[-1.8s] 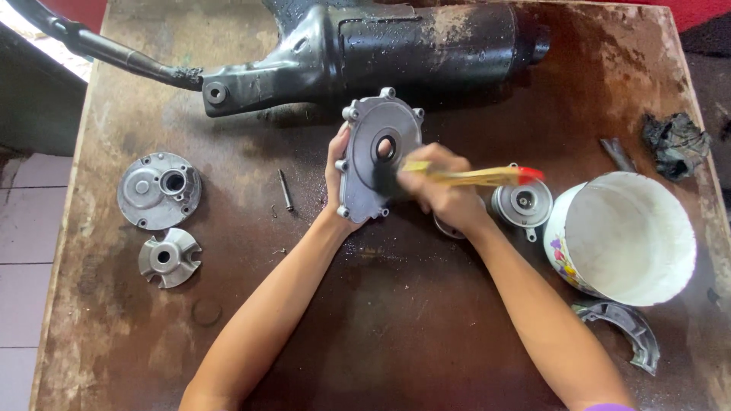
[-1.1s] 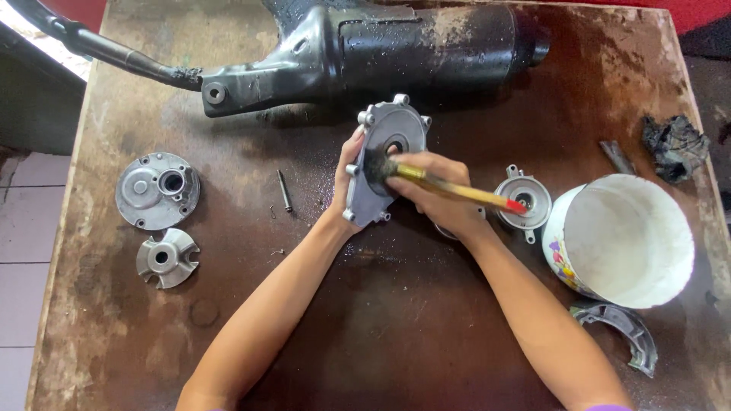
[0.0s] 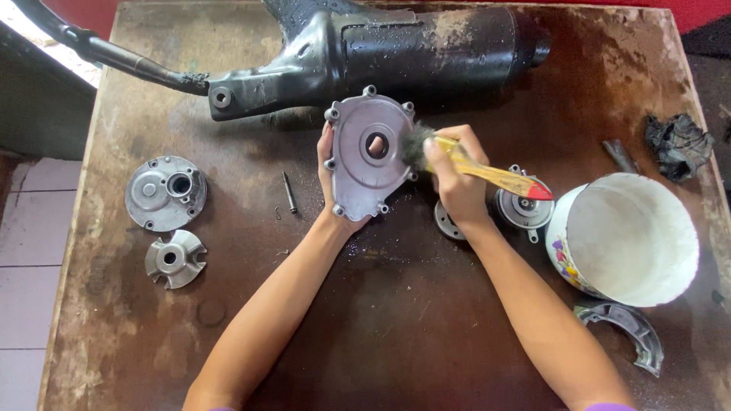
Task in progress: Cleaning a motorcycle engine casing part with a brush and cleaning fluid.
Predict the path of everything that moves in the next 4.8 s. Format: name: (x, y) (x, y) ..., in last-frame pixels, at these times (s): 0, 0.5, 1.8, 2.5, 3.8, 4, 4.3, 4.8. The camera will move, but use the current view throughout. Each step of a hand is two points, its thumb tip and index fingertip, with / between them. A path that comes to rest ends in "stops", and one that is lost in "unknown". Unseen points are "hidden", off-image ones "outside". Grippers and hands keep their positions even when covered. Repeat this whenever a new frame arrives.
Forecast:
yellow brush with red tip: (475, 170) (474, 170) (475, 167) (468, 169) (470, 170) (459, 174) (466, 171) (464, 171)

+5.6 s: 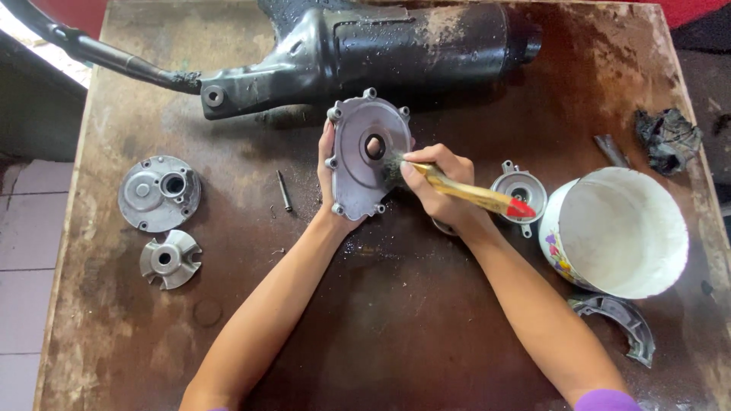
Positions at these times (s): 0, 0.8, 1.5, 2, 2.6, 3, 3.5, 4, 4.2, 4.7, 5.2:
silver engine casing cover: (368, 154) (383, 152) (456, 221) (417, 167) (389, 182) (385, 175) (384, 175) (391, 185) (391, 186) (385, 179) (390, 178)
yellow brush with red tip: (457, 190) (550, 208) (640, 231) (600, 199) (440, 199) (472, 179) (463, 189) (450, 182) (428, 227) (454, 213) (466, 189)
left hand: (325, 123)/(376, 110) (348, 116)/(401, 106) (438, 170)/(486, 186) (380, 125)/(438, 123) (363, 147)/(394, 128) (350, 139)/(380, 121) (349, 144)/(377, 124) (363, 152)/(392, 135) (362, 151)/(387, 131) (347, 144)/(381, 124) (352, 146)/(389, 129)
right hand: (406, 167)/(409, 160) (510, 180)/(523, 181) (608, 224)/(615, 223) (529, 167)/(536, 163) (396, 178)/(401, 176) (415, 168)/(417, 165) (412, 173)/(411, 172) (396, 172)/(395, 169) (386, 200)/(385, 193) (408, 199)/(409, 191) (416, 175)/(420, 167)

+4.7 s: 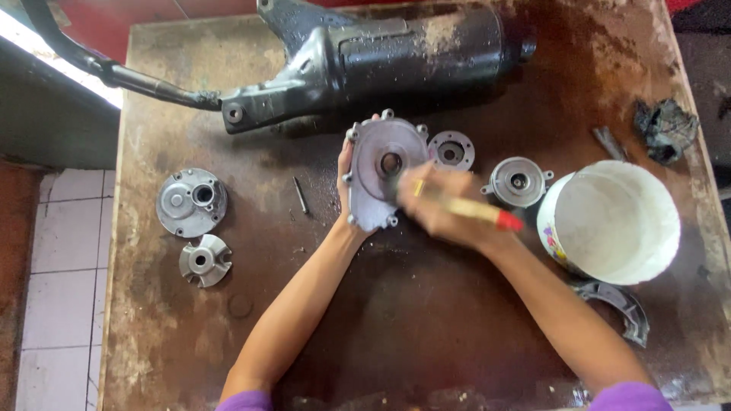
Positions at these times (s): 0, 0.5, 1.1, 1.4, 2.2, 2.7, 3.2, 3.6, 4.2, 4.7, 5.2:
yellow brush with red tip: (451, 203) (462, 179) (431, 194) (449, 198) (451, 194) (429, 205) (434, 206) (451, 166) (431, 182) (438, 188) (480, 177)
left hand: (346, 138)/(380, 117) (350, 140)/(387, 122) (359, 143)/(386, 122) (348, 141)/(379, 121) (347, 143)/(384, 119) (350, 144)/(386, 124) (350, 142)/(387, 120) (362, 145)/(398, 130) (357, 141)/(395, 123) (353, 143)/(386, 120) (350, 141)/(379, 116)
right hand: (406, 191)/(406, 183) (412, 167)/(416, 159) (387, 171)/(387, 163) (403, 189)/(402, 182) (402, 172)/(404, 160) (385, 187)/(383, 174) (390, 178)/(391, 167) (392, 152)/(392, 144) (380, 173)/(376, 167) (386, 185)/(385, 182) (420, 167)/(421, 162)

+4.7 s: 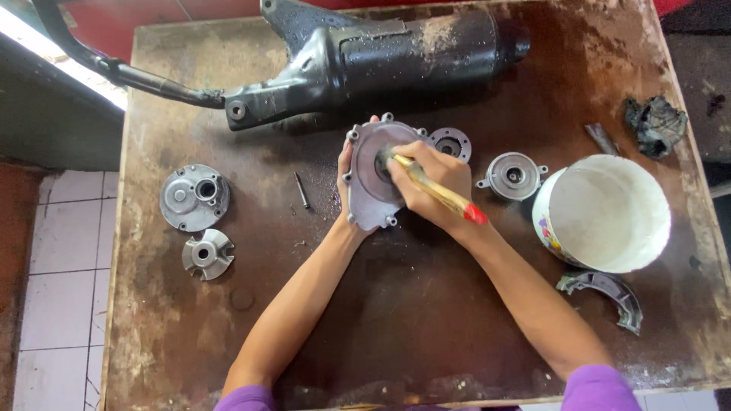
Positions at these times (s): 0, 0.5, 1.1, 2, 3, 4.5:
yellow brush with red tip: (432, 187) (472, 176) (450, 166) (445, 184) (465, 181) (440, 165)
right hand: (381, 185)/(380, 181) (414, 167)/(415, 162) (405, 159)/(407, 154) (408, 177)/(408, 163) (423, 178)/(420, 165) (402, 161)/(394, 141)

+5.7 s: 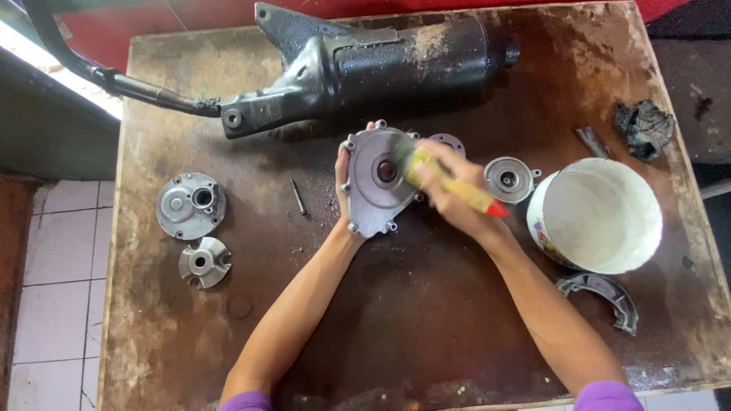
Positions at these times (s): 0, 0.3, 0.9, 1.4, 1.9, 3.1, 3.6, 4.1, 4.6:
silver engine casing cover: (379, 179) (375, 187) (375, 179) (377, 182) (381, 184) (363, 174) (374, 179) (375, 179) (359, 175)
yellow brush with red tip: (449, 183) (433, 196) (437, 182) (433, 181) (433, 178) (444, 178) (450, 164) (433, 185) (454, 208)
left hand: (338, 149)/(376, 128) (337, 150)/(371, 127) (336, 150)/(375, 127) (341, 148)/(379, 129) (348, 149)/(388, 134) (314, 148)/(375, 125) (329, 145)/(370, 127) (338, 144)/(389, 126) (322, 143)/(358, 127)
right hand: (419, 174)/(410, 154) (406, 179)/(395, 162) (400, 175)/(392, 158) (394, 176)/(386, 156) (396, 177)/(388, 157) (409, 175)/(399, 156) (407, 161)/(404, 138) (392, 182)/(384, 161) (412, 218)/(391, 205)

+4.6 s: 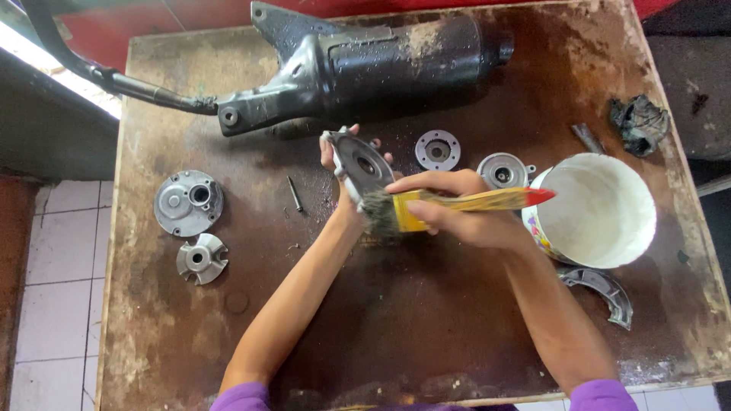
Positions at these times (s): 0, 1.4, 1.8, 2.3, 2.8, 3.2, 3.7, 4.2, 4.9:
silver engine casing cover: (362, 171) (403, 150) (396, 154) (410, 157) (399, 161) (399, 164) (407, 175) (399, 165) (390, 167)
yellow brush with red tip: (457, 204) (470, 175) (475, 195) (624, 214) (617, 193) (609, 186) (457, 165) (447, 179) (458, 207)
left hand: (325, 139)/(361, 123) (339, 148)/(394, 137) (341, 141)/(406, 132) (352, 142)/(390, 124) (344, 147)/(380, 122) (339, 146)/(379, 123) (347, 152)/(396, 135) (333, 150)/(380, 127) (323, 152)/(367, 128)
right hand: (415, 214)/(393, 202) (429, 163)/(422, 144) (449, 173)/(443, 157) (598, 203)/(594, 194) (583, 175)/(579, 172) (567, 153)/(560, 138) (411, 161)/(400, 154) (405, 182)/(391, 170) (428, 187)/(419, 168)

